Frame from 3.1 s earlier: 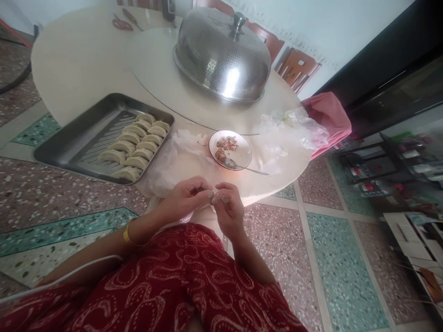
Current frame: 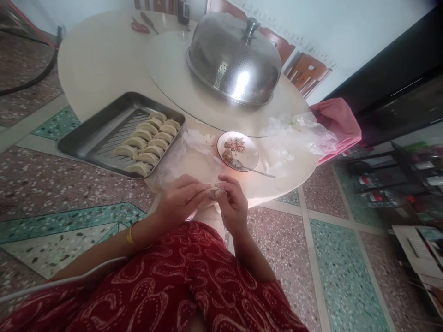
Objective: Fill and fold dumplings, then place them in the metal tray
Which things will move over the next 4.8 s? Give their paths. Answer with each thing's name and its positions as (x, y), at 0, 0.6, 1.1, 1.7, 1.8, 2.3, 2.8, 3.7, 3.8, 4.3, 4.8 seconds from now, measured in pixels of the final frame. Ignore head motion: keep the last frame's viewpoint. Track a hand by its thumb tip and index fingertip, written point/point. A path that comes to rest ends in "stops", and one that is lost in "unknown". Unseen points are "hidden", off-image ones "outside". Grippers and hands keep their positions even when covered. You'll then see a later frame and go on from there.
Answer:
left hand: (208, 192)/(210, 192) (211, 186)/(213, 185) (216, 188)/(218, 186) (210, 186)/(216, 182) (211, 187)/(217, 182) (214, 191)/(218, 187) (215, 187)/(214, 183) (217, 190)/(219, 190) (219, 192)/(221, 192) (217, 192)/(219, 190) (219, 195)/(223, 198)
right hand: (217, 192)/(215, 188) (230, 185)/(220, 179) (229, 197)/(229, 180) (228, 193)/(222, 189) (226, 192)/(223, 190) (230, 191)/(229, 185) (225, 195)/(224, 189) (230, 189)/(228, 188) (230, 188)/(228, 188) (230, 188)/(229, 190) (227, 191)/(228, 193)

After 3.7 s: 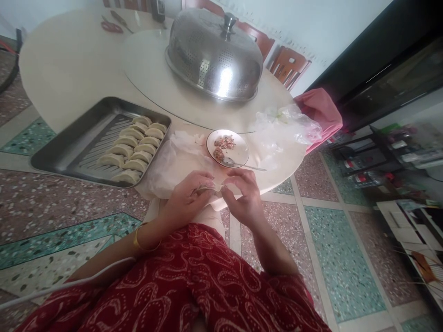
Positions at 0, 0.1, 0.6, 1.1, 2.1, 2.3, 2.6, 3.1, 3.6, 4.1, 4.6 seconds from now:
right hand: (223, 187)/(221, 187) (224, 187)/(221, 187) (224, 187)/(222, 189) (221, 190)/(222, 192) (218, 191)/(208, 191) (228, 189)/(220, 181) (227, 195)/(226, 192) (222, 187)/(222, 190) (221, 190)/(212, 188) (221, 193)/(220, 188) (240, 181)/(219, 173)

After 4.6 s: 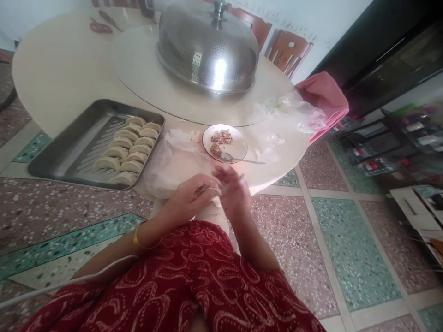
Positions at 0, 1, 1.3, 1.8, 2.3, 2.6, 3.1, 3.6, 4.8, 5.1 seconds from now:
hand-folded dumpling: (206, 191) hidden hidden (232, 200) hidden hidden hidden (233, 200) stops
left hand: (213, 190)/(215, 191) (234, 206)/(234, 205) (237, 203)/(236, 205) (231, 198)/(232, 200) (235, 202)/(236, 203) (235, 202)/(234, 201) (239, 206)/(234, 207) (229, 197)/(229, 198) (225, 195)/(222, 197) (226, 196)/(223, 198)
right hand: (235, 176)/(214, 169) (232, 175)/(219, 168) (239, 173)/(223, 168) (242, 174)/(222, 162) (243, 174)/(223, 166) (242, 175)/(224, 167) (242, 176)/(225, 170) (245, 175)/(227, 165) (256, 180)/(238, 166) (254, 181)/(239, 167)

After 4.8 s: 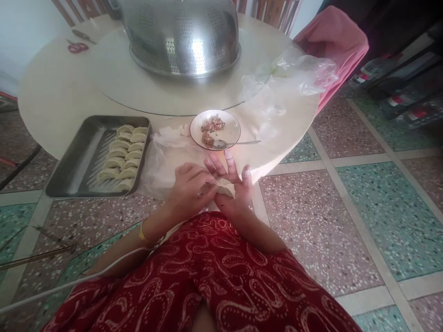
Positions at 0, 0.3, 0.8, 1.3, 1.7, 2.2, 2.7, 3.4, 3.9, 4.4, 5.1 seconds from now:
hand-folded dumpling: (225, 188) (225, 189) (226, 188) (226, 191) (225, 191) (226, 190) (223, 187) (219, 187) (217, 192) (218, 197) (208, 193)
left hand: (216, 184)/(213, 187) (217, 185)/(214, 188) (215, 186)/(213, 189) (218, 184)/(218, 189) (219, 185)/(219, 189) (222, 185)/(221, 188) (215, 185)/(212, 185) (209, 186)/(209, 180) (215, 194)/(219, 184) (218, 194)/(223, 197) (200, 194)/(202, 186)
right hand: (245, 163)/(225, 152) (244, 165)/(226, 152) (248, 163)/(228, 151) (246, 165)/(225, 154) (245, 165)/(223, 153) (242, 165)/(220, 155) (239, 163)/(220, 156) (237, 163)/(217, 156) (226, 166)/(204, 159) (223, 167)/(201, 164) (220, 165)/(196, 160)

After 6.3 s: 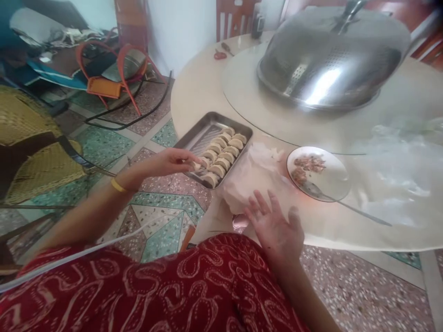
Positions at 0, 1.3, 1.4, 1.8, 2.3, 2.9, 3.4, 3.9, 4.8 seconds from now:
hand-folded dumpling: (198, 167) (196, 169) (195, 169) (194, 171) (194, 171) (187, 162) (182, 158) stops
metal tray with dumplings: (211, 148) (211, 148) (211, 148) (211, 148) (211, 148) (199, 144) (190, 140) (190, 140) (187, 137)
left hand: (194, 169)/(201, 165) (201, 165)/(206, 164) (209, 171)/(215, 168) (225, 213)/(233, 205) (189, 175)/(199, 177) (187, 163)/(193, 161) (178, 153)/(187, 158) (167, 157)/(177, 159) (179, 155)/(186, 151)
right hand: (293, 203)/(270, 190) (310, 212)/(289, 199) (313, 216)/(293, 203) (333, 238)/(315, 223) (337, 260)/(318, 242) (355, 277)/(335, 259) (358, 273)/(335, 252) (364, 283)/(344, 263) outside/(366, 309)

